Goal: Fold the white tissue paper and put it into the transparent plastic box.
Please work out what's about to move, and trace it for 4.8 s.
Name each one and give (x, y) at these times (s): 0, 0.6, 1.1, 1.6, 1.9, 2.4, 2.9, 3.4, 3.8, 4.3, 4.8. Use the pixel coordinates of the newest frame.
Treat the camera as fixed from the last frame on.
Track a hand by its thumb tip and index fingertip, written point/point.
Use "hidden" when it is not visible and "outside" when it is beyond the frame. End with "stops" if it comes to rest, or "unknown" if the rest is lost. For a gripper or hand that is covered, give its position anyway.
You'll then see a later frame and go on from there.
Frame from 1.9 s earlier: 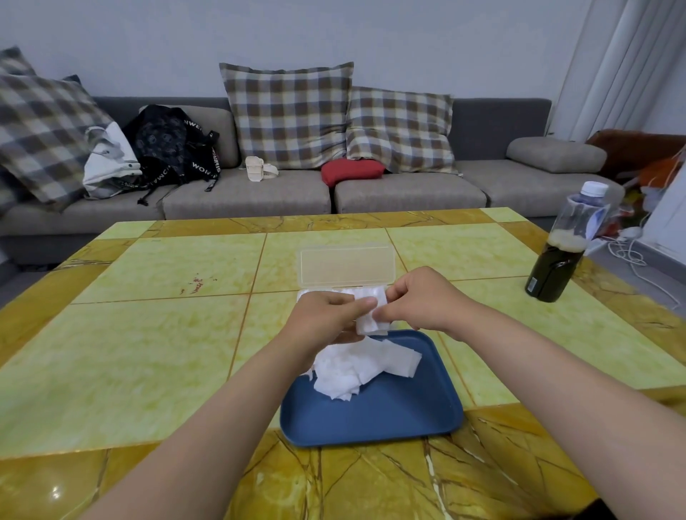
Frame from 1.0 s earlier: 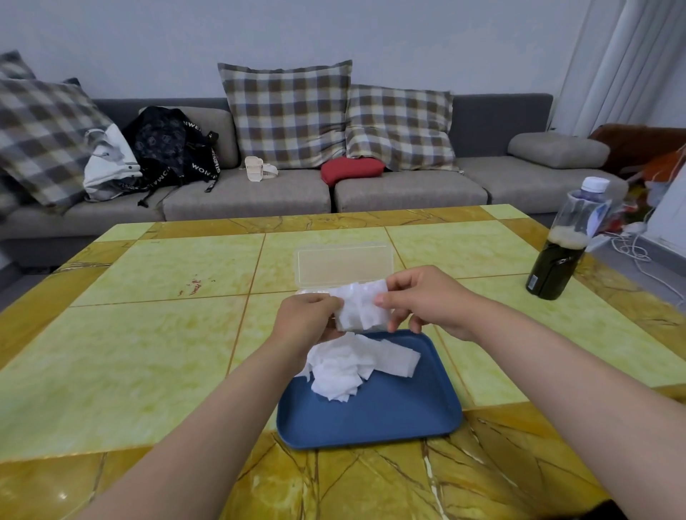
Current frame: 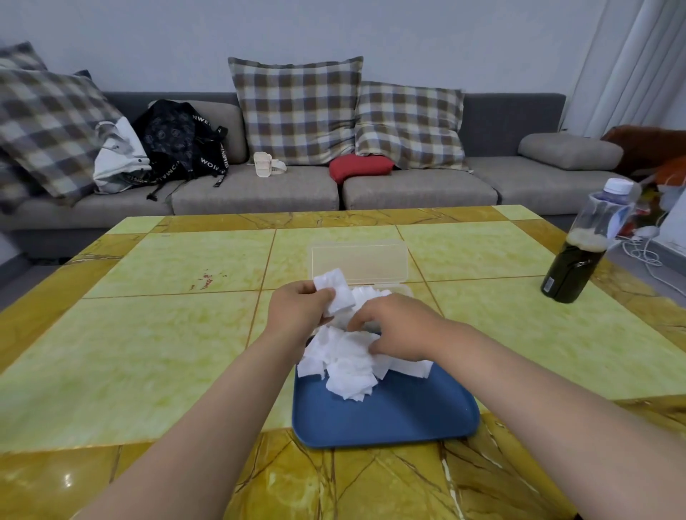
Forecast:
stack of white tissue squares: (334, 291) (344, 292) (373, 300) (335, 290) (336, 291) (361, 307) (383, 320) (370, 295) (415, 251) (400, 272) (393, 283)
left hand: (329, 294)/(332, 299) (349, 297)/(350, 296) (363, 281)/(372, 298) (332, 294)/(332, 298) (332, 294)/(333, 297) (362, 309)/(362, 315) (375, 303)/(377, 324) (371, 301)/(373, 296) (373, 263)/(374, 258) (388, 285)/(379, 306) (367, 301)/(358, 290)
right hand: (375, 338)/(347, 331) (375, 284)/(378, 291) (375, 294)/(381, 292) (367, 352)/(356, 330) (366, 353)/(361, 317) (390, 300)/(374, 303) (382, 308)/(366, 277) (368, 294)/(372, 301) (418, 251)/(419, 252) (409, 278)/(408, 283) (405, 285)/(413, 284)

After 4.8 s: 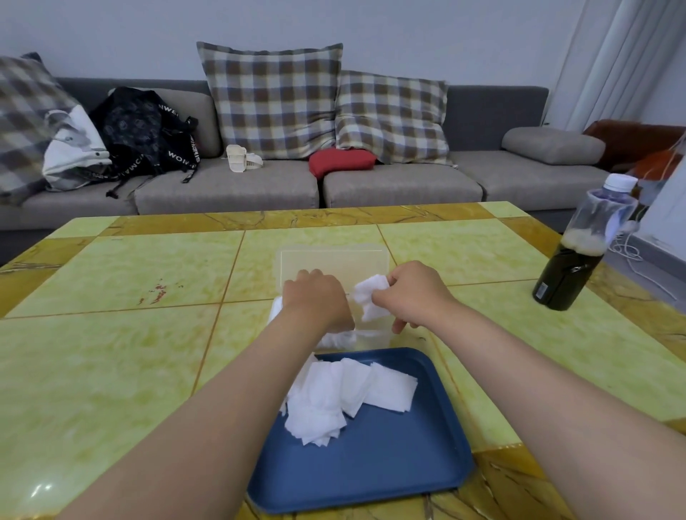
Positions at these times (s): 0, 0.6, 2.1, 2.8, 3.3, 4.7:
stack of white tissue squares: (392, 388) (392, 388) (389, 388) (381, 324) (346, 311) (321, 319)
left hand: (343, 315)/(333, 302) (346, 313)/(346, 306) (360, 343)/(364, 331) (372, 319)/(365, 322) (329, 305)/(332, 305) (309, 324)/(316, 320)
right hand: (385, 297)/(394, 297) (349, 312)/(364, 316) (387, 393)/(398, 371) (380, 325)/(380, 329) (399, 291)/(397, 295) (352, 395)/(366, 379)

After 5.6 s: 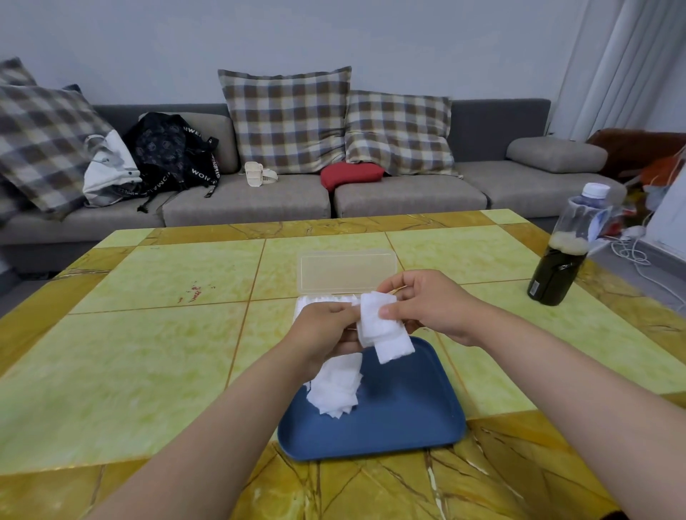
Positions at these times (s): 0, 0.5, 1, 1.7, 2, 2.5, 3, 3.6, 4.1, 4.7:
stack of white tissue squares: (370, 322) (363, 312) (348, 313) (361, 311) (327, 312) (319, 311) (364, 318) (357, 296) (401, 264) (394, 272)
left hand: (367, 308)/(373, 317) (360, 312)/(365, 312) (353, 314)/(356, 312) (358, 309)/(362, 306) (322, 310)/(325, 310) (315, 311)/(314, 316) (348, 315)/(359, 317) (356, 298)/(357, 291) (393, 303)/(399, 293) (388, 311)/(381, 311)
right hand: (381, 314)/(378, 297) (378, 316)/(376, 291) (374, 296)/(370, 274) (375, 296)/(373, 297) (369, 327)/(381, 341) (357, 336)/(358, 330) (370, 311)/(366, 286) (357, 297)/(358, 302) (407, 267)/(404, 268) (402, 276)/(400, 281)

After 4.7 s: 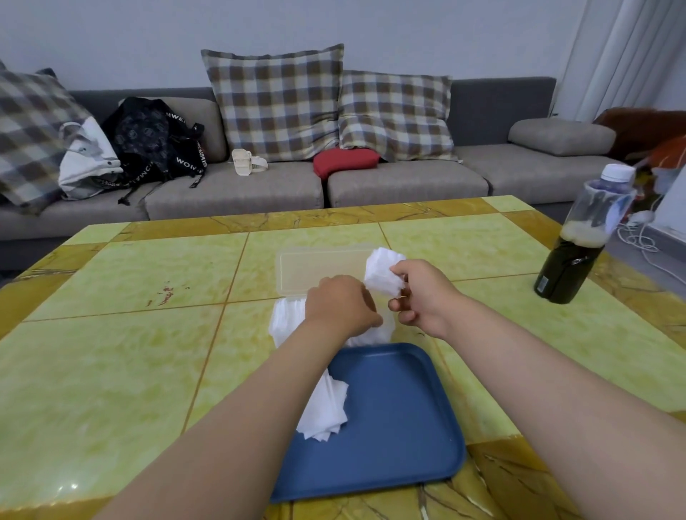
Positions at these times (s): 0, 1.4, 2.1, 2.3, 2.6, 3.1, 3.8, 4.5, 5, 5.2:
stack of white tissue squares: hidden (298, 371) (298, 371) (292, 375) (317, 376) (332, 372) (335, 349) (334, 349) (325, 374) (321, 377)
small pile of white tissues: (323, 411) (323, 411) (323, 411) (316, 412) (347, 415) (369, 418) stops
white tissue square: hidden (272, 395) (272, 395) (272, 400) (302, 391) (305, 401) stops
left hand: (378, 315)/(369, 315) (326, 316)/(324, 285) (290, 323)/(309, 301) (288, 358)/(302, 352) (309, 396)/(319, 382) (304, 360)/(323, 353) (329, 338)/(329, 328) (325, 339)/(330, 332) (321, 362)/(318, 339) (314, 363)/(321, 353)
right hand: (393, 276)/(391, 281) (374, 289)/(379, 304) (344, 308)/(326, 307) (311, 380)/(295, 370) (339, 406)/(329, 380) (360, 357)/(325, 356) (347, 324)/(340, 318) (342, 312)/(334, 314) (361, 306)/(355, 322) (359, 302)/(356, 317)

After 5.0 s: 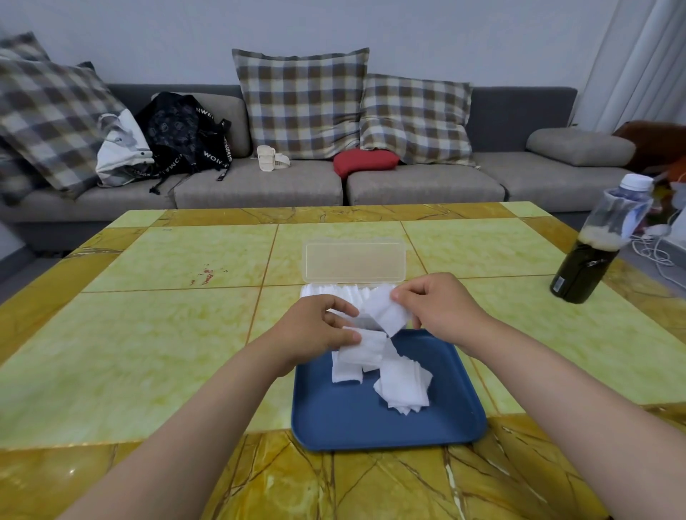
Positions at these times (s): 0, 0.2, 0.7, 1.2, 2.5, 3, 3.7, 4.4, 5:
stack of white tissue squares: (362, 347) (357, 351) (375, 344) (370, 331) (367, 311) (364, 305) (323, 294) (368, 305) (332, 294)
white tissue square: (346, 369) (346, 369) (346, 369) (346, 369) (346, 369) (346, 369) (347, 372) (370, 303) (331, 294)
left hand: (359, 337)/(355, 318) (351, 338)/(356, 331) (362, 338)/(363, 335) (372, 325)/(368, 309) (355, 295)/(366, 298) (360, 323)/(356, 303) (310, 299)/(319, 297) (358, 299)/(375, 297) (324, 292)/(330, 293)
right hand: (396, 290)/(390, 304) (395, 286)/(391, 300) (369, 325)/(368, 327) (366, 310)/(372, 325) (370, 293)/(368, 301) (368, 302)/(372, 313) (350, 371)/(339, 341) (367, 300)/(371, 302) (362, 307)/(365, 312)

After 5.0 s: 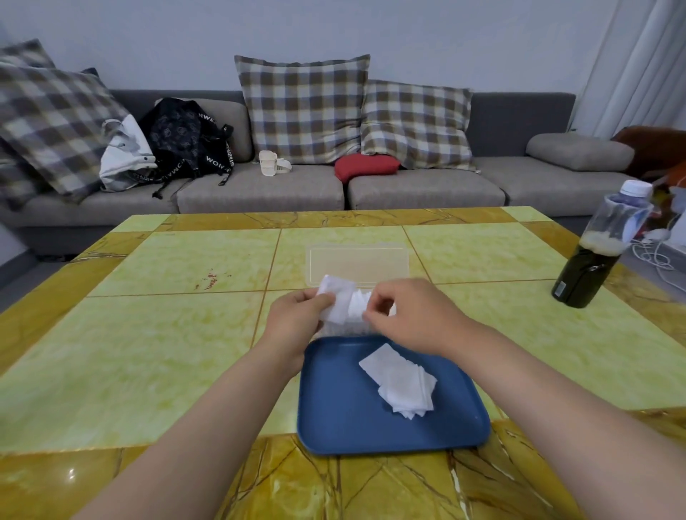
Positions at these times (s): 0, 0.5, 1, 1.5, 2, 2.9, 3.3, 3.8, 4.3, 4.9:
stack of white tissue squares: (337, 299) (329, 305) (361, 308) (369, 312) (357, 323) (360, 310) (370, 309) (367, 318) (351, 321) (357, 331)
small pile of white tissues: (408, 390) (408, 390) (408, 390) (408, 390) (408, 390) (383, 302) (370, 309) (368, 318) (351, 322) (357, 331)
white tissue square: (381, 363) (373, 368) (365, 307) (370, 312) (359, 324) hidden hidden hidden hidden hidden
white tissue square: hidden hidden hidden hidden hidden (395, 380) (395, 380) (395, 380) (398, 384) (394, 334)
left hand: (329, 296)/(335, 298) (323, 306)/(328, 302) (360, 306)/(367, 305) (354, 305)/(370, 308) (355, 324)/(354, 324) (351, 305)/(357, 309) (359, 309)/(373, 306) (366, 319)/(366, 314) (349, 324)/(348, 318) (357, 331)/(357, 328)
right hand: (366, 312)/(369, 317) (375, 352)/(364, 359) (368, 296)/(372, 297) (371, 302)/(378, 303) (406, 367)/(439, 380) (389, 306)/(386, 304) (377, 314)/(389, 317) (381, 309)/(385, 320) (395, 381)/(397, 366) (400, 326)/(394, 318)

